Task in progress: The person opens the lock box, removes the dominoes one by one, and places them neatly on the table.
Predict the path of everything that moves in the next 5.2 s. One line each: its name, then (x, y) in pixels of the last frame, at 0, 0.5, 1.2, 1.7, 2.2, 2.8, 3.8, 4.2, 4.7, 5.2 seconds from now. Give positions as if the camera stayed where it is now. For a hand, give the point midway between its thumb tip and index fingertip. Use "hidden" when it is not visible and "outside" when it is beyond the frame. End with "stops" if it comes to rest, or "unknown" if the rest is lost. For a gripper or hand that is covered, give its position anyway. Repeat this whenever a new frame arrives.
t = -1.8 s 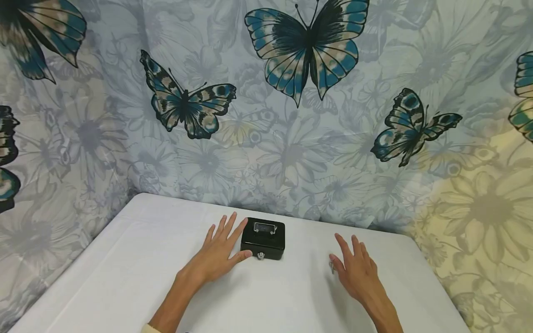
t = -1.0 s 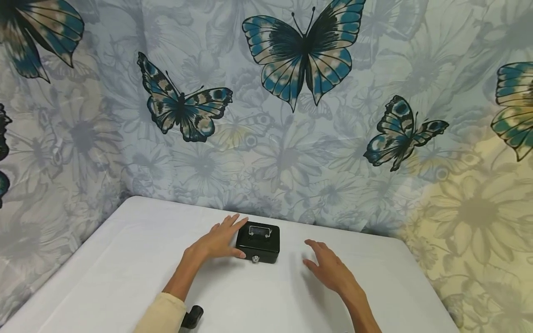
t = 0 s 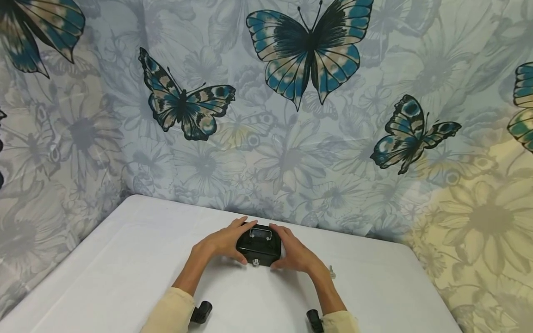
small silver keys on a ring: (331, 272) (331, 272) (331, 272) hidden hidden hidden (328, 274) (327, 271) (316, 260) (311, 255)
right hand: (277, 246) (271, 247) (272, 245) (273, 242) (275, 238) (283, 240) (341, 275) (340, 274) (331, 260) (319, 253)

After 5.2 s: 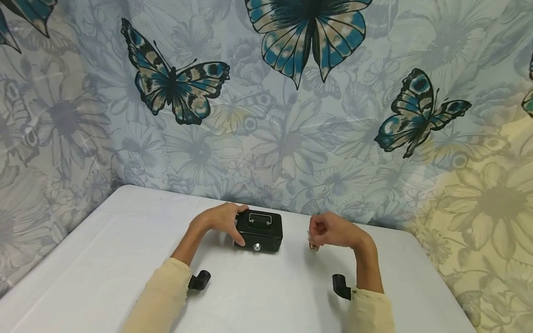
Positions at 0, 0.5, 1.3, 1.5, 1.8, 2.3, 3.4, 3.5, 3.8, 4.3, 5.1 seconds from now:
small silver keys on a ring: (313, 245) (293, 241) (268, 257) (266, 256) (263, 257) (260, 254) (258, 258) (259, 259) (256, 250) hidden hidden
right hand: (321, 243) (299, 237) (273, 255) (271, 256) (269, 254) (267, 249) (266, 254) (267, 255) (266, 252) (262, 252) (259, 247)

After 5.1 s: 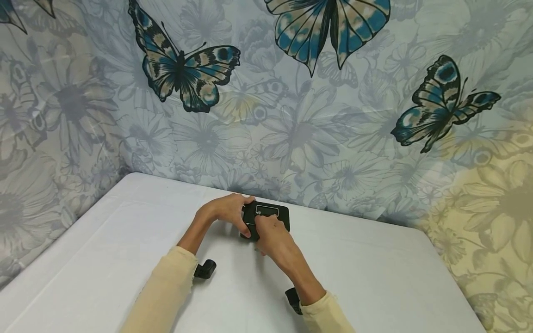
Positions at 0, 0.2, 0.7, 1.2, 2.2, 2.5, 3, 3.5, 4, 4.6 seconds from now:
right hand: (266, 241) (268, 241) (278, 234) (273, 246) (270, 253) (273, 254) (274, 254) (274, 256) (280, 263) (286, 262)

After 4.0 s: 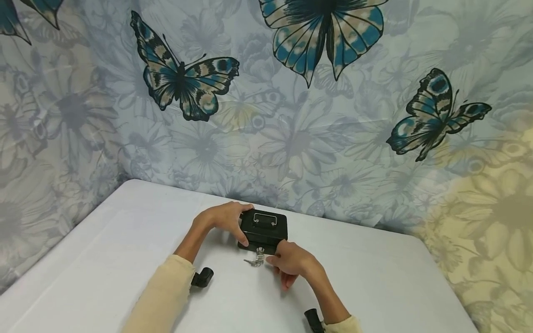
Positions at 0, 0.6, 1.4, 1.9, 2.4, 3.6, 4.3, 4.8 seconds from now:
left hand: (258, 226) (259, 220) (262, 206) (259, 196) (260, 190) (249, 222) (255, 228) (253, 230)
right hand: (278, 269) (283, 269) (288, 265) (294, 263) (302, 257) (323, 232) (303, 225) (284, 218)

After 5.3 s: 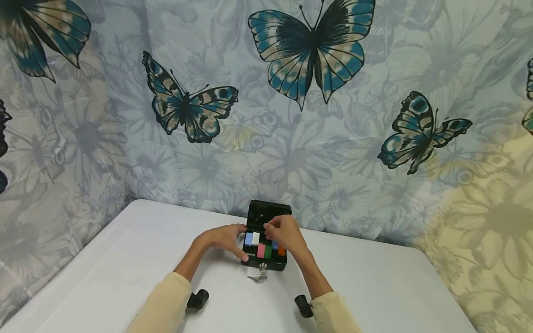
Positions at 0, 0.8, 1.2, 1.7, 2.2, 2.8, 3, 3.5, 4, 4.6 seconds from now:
white domino: (256, 238) (256, 238) (254, 239) (254, 238) (255, 237) (260, 232) (262, 231) (268, 231) (274, 228) (281, 227)
right hand: (271, 229) (266, 235) (264, 237) (263, 237) (263, 235) (267, 228) (269, 226) (275, 225) (282, 223) (289, 223)

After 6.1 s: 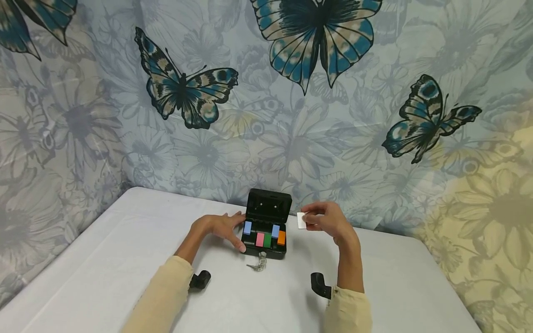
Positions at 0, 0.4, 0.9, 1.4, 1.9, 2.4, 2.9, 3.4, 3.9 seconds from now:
white domino: (302, 220) (308, 222) (317, 230) (321, 239) (317, 249) stops
right hand: (310, 216) (317, 219) (327, 226) (332, 236) (328, 246) (332, 248) (329, 245) (328, 249) (327, 250)

